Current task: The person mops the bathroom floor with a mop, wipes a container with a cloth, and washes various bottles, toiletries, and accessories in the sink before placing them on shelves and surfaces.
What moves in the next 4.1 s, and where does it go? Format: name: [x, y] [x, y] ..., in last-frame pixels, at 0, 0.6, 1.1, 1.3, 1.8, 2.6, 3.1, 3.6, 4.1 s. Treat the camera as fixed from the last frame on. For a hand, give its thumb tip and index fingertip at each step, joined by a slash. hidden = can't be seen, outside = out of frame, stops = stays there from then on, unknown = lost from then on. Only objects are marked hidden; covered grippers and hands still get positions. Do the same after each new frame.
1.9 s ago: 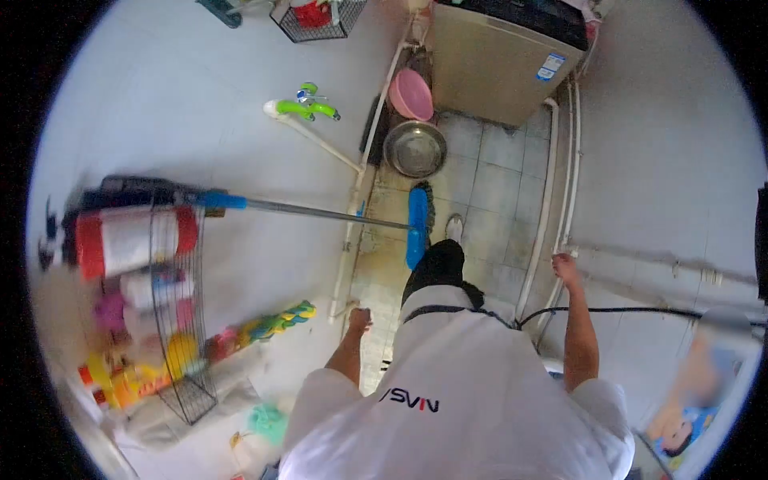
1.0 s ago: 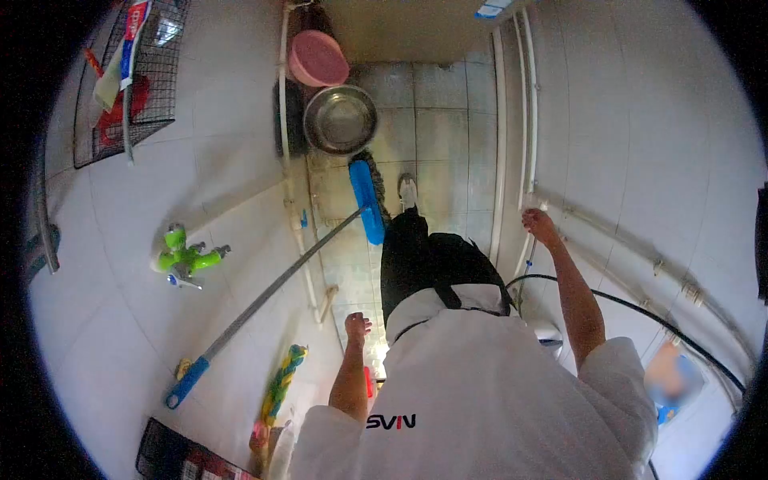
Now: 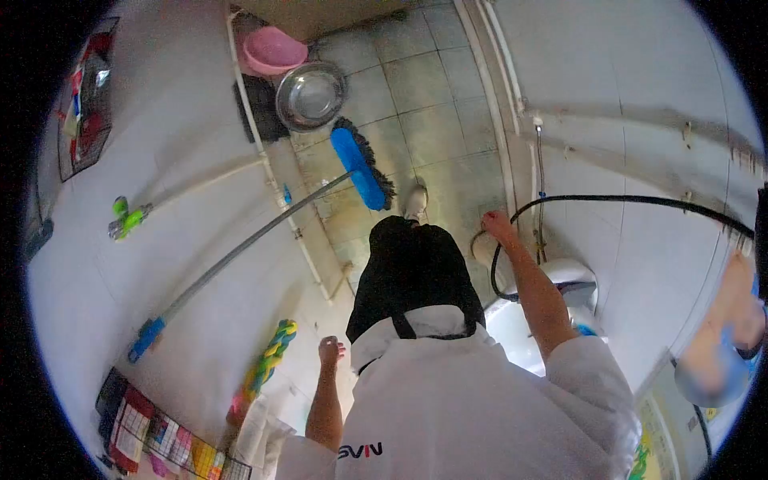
left hand: [334, 336]/[334, 337] [321, 288]/[321, 286] [308, 206]/[313, 208] [307, 198]/[313, 201] [311, 181]/[317, 185] unknown
right hand: [484, 217]/[485, 219] [487, 207]/[491, 208] [502, 131]/[501, 133] [495, 69]/[494, 74] [458, 0]/outside unknown

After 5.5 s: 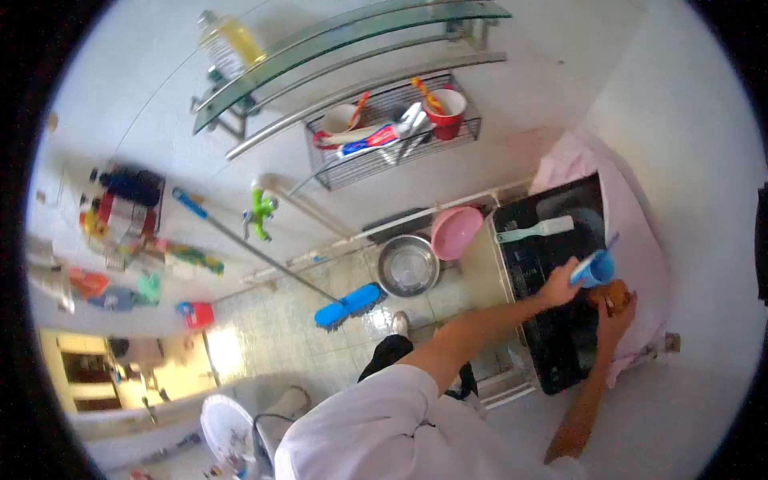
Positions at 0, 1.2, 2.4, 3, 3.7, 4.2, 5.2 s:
blue and white tube: [582, 270] [277, 337] [257, 327] [273, 296] [263, 335] [261, 409] [200, 398]
blue mug with toothbrush: [596, 269] hidden [606, 284] stops
clear bottle of yellow liquid: [230, 46] [129, 132] [352, 140] [552, 322] hidden hidden hidden
left hand: [584, 279]/[578, 267] [269, 347]/[267, 344] [263, 326]/[264, 325] [277, 303]/[278, 301] [257, 335]/[261, 336] [245, 409]/[249, 409] [184, 397]/[187, 398]
right hand: [603, 299]/[634, 291] [123, 135]/[138, 96] [400, 120]/[428, 101] [558, 309]/[577, 314] [430, 293]/[437, 283] [233, 391]/[236, 388] [186, 341]/[187, 344]

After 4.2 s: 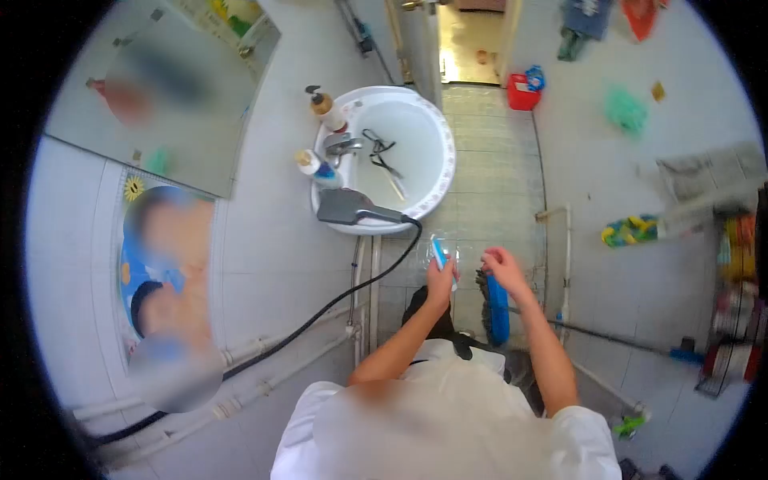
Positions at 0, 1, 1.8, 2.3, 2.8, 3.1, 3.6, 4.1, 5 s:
blue and white tube: [439, 253] [450, 91] [418, 54] [450, 90] [543, 182] [539, 198] [506, 157] [472, 163] [536, 156]
left hand: [453, 258]/[450, 257] [459, 95]/[454, 97] [423, 62]/[415, 64] [462, 89]/[454, 97] [542, 174]/[545, 179] [538, 186]/[542, 195] [508, 148]/[512, 163] [532, 154]/[535, 164] [537, 145]/[540, 146]
right hand: [486, 256]/[486, 253] [529, 115]/[527, 118] [502, 50]/[505, 53] [466, 58]/[468, 61] [439, 97]/[439, 100] [434, 144]/[435, 148] [505, 159]/[504, 168] [460, 168]/[458, 169] [487, 196]/[491, 191]

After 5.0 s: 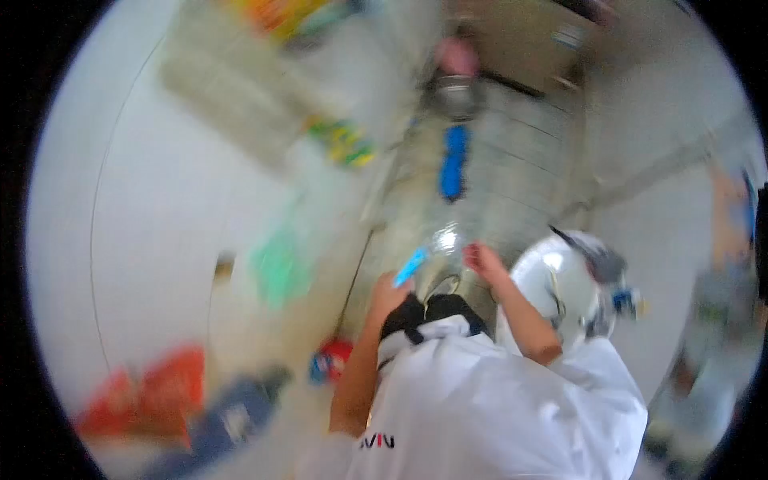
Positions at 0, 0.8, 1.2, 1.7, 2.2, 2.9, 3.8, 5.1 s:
blue and white tube: [410, 268] [427, 268] [442, 332] [427, 381] [415, 408] [424, 354] [409, 277] [579, 260]
left hand: [407, 278]/[400, 279] [425, 272]/[415, 269] [438, 334]/[431, 322] [418, 387]/[420, 374] [400, 409]/[410, 402] [415, 361]/[420, 354] [410, 290]/[409, 283] [570, 260]/[574, 251]
right hand: [473, 237]/[465, 244] [442, 395]/[430, 393] [417, 425]/[414, 417] [402, 460]/[403, 455] [371, 460]/[370, 454] [398, 435]/[397, 431] [516, 321]/[522, 322] [580, 273]/[581, 276]

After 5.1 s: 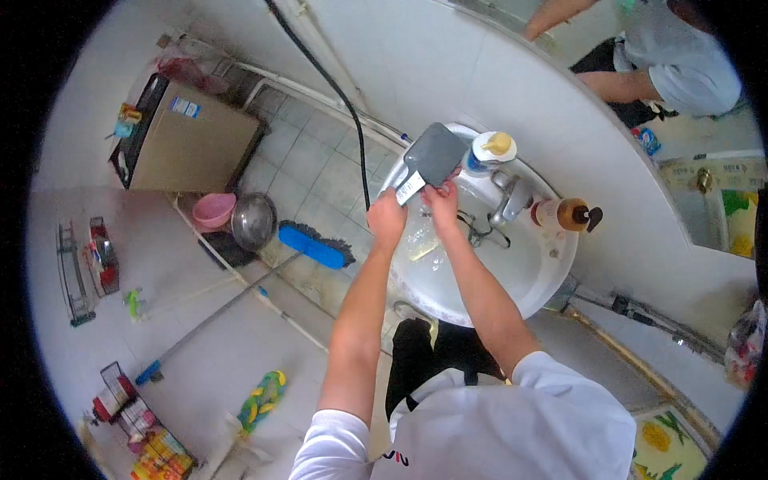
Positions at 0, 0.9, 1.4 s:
blue and white tube: [409, 188] [410, 192] [413, 230]
mauve cleaning cloth: [446, 181] [455, 288] [467, 301]
left hand: [404, 204]/[393, 195] [403, 208]/[393, 194] [410, 225]/[422, 234]
right hand: [429, 186]/[437, 179] [482, 286]/[463, 265] [501, 297]/[477, 277]

